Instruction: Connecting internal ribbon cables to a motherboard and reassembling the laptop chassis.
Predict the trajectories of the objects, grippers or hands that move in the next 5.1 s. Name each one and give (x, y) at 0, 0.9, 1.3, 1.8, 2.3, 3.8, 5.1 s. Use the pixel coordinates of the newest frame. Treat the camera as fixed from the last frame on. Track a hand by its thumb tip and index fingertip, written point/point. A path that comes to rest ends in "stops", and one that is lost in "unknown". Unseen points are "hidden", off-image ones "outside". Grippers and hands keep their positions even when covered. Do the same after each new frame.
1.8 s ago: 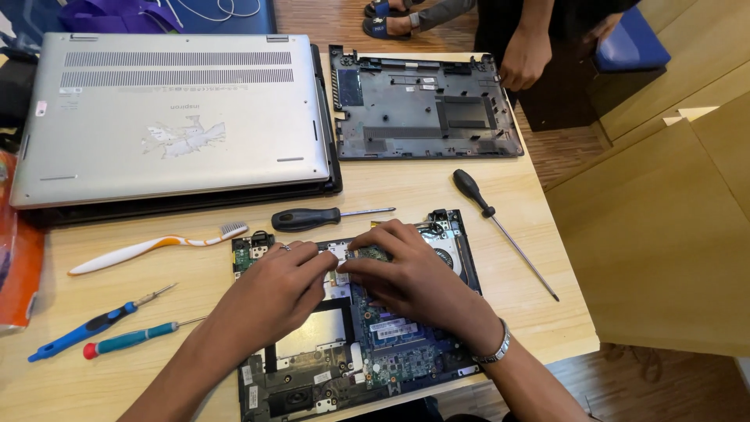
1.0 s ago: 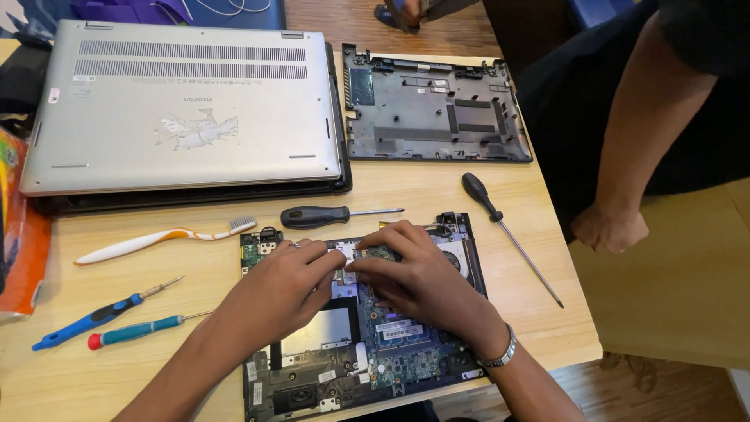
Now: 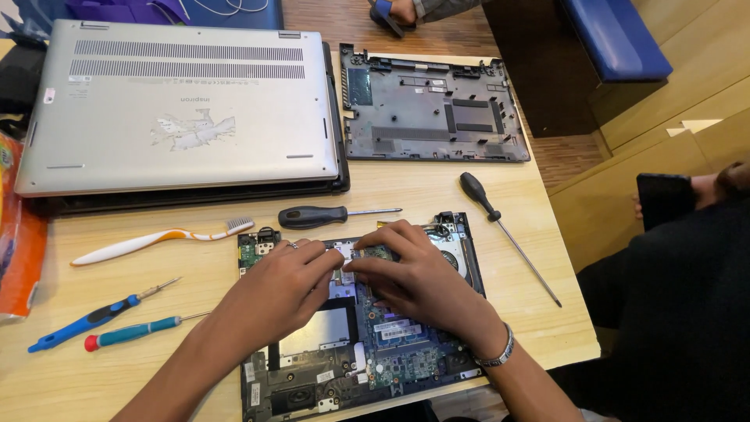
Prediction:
left hand: (331, 276)/(337, 269) (331, 275)/(337, 268) (337, 271)/(345, 264) (333, 271)/(332, 271) (333, 271)/(328, 275) (333, 271)/(331, 272) (345, 270)/(330, 273)
right hand: (366, 282)/(348, 267) (362, 279)/(346, 266) (366, 278)/(355, 265) (375, 270)/(366, 261) stops

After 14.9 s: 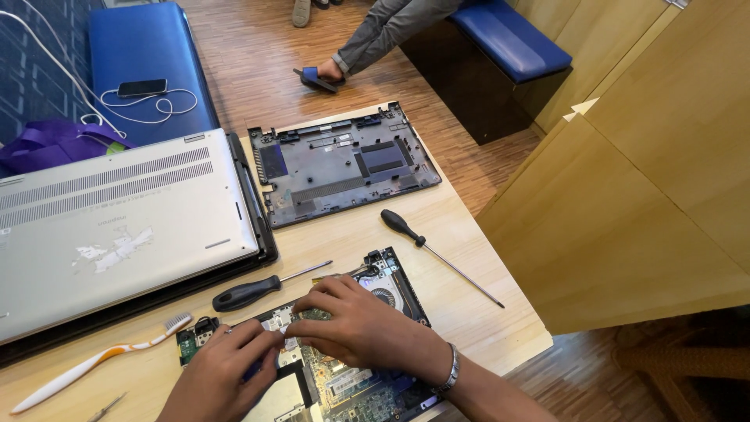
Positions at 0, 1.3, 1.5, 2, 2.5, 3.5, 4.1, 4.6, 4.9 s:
left hand: (277, 351)/(284, 341) (277, 351)/(275, 348) (277, 353)/(278, 345) (277, 349)/(276, 345) (279, 356)/(282, 344) (282, 353)/(276, 347) (273, 347)/(273, 343) (266, 354)/(266, 351) (215, 324)/(223, 322)
right hand: (300, 344)/(290, 331) (304, 344)/(298, 334) (305, 342)/(298, 334) (306, 342)/(297, 333) (305, 343)/(298, 333) (303, 343)/(295, 332) (310, 335)/(287, 329) (303, 340)/(276, 335) (296, 347)/(267, 342)

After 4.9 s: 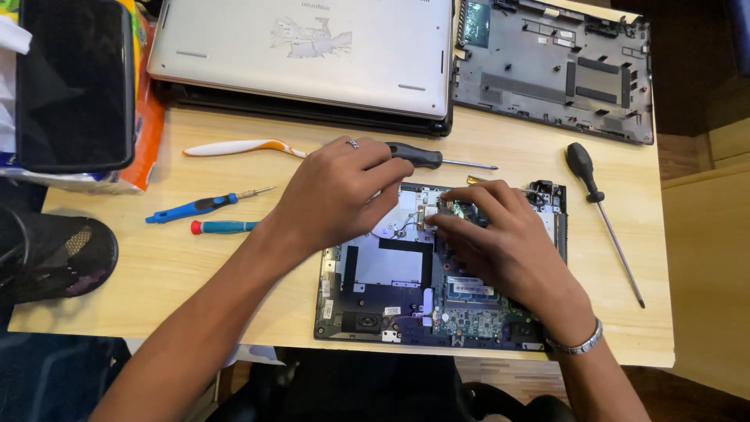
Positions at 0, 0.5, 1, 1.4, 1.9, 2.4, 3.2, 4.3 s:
long black-handled screwdriver: (598, 203) (598, 203) (598, 203) (603, 204) (613, 191) (588, 197) stops
left hand: (395, 174)/(403, 175) (386, 168)/(395, 162) (399, 171)/(403, 168) (401, 173)/(408, 165) (401, 172)/(407, 170) (412, 221)/(427, 217) (411, 223)/(416, 218) (414, 213)/(419, 214)
right hand: (447, 236)/(428, 217) (449, 244)/(427, 220) (586, 204)/(579, 188) (576, 184)/(591, 151) (600, 169)/(612, 146) (572, 185)/(580, 152) stops

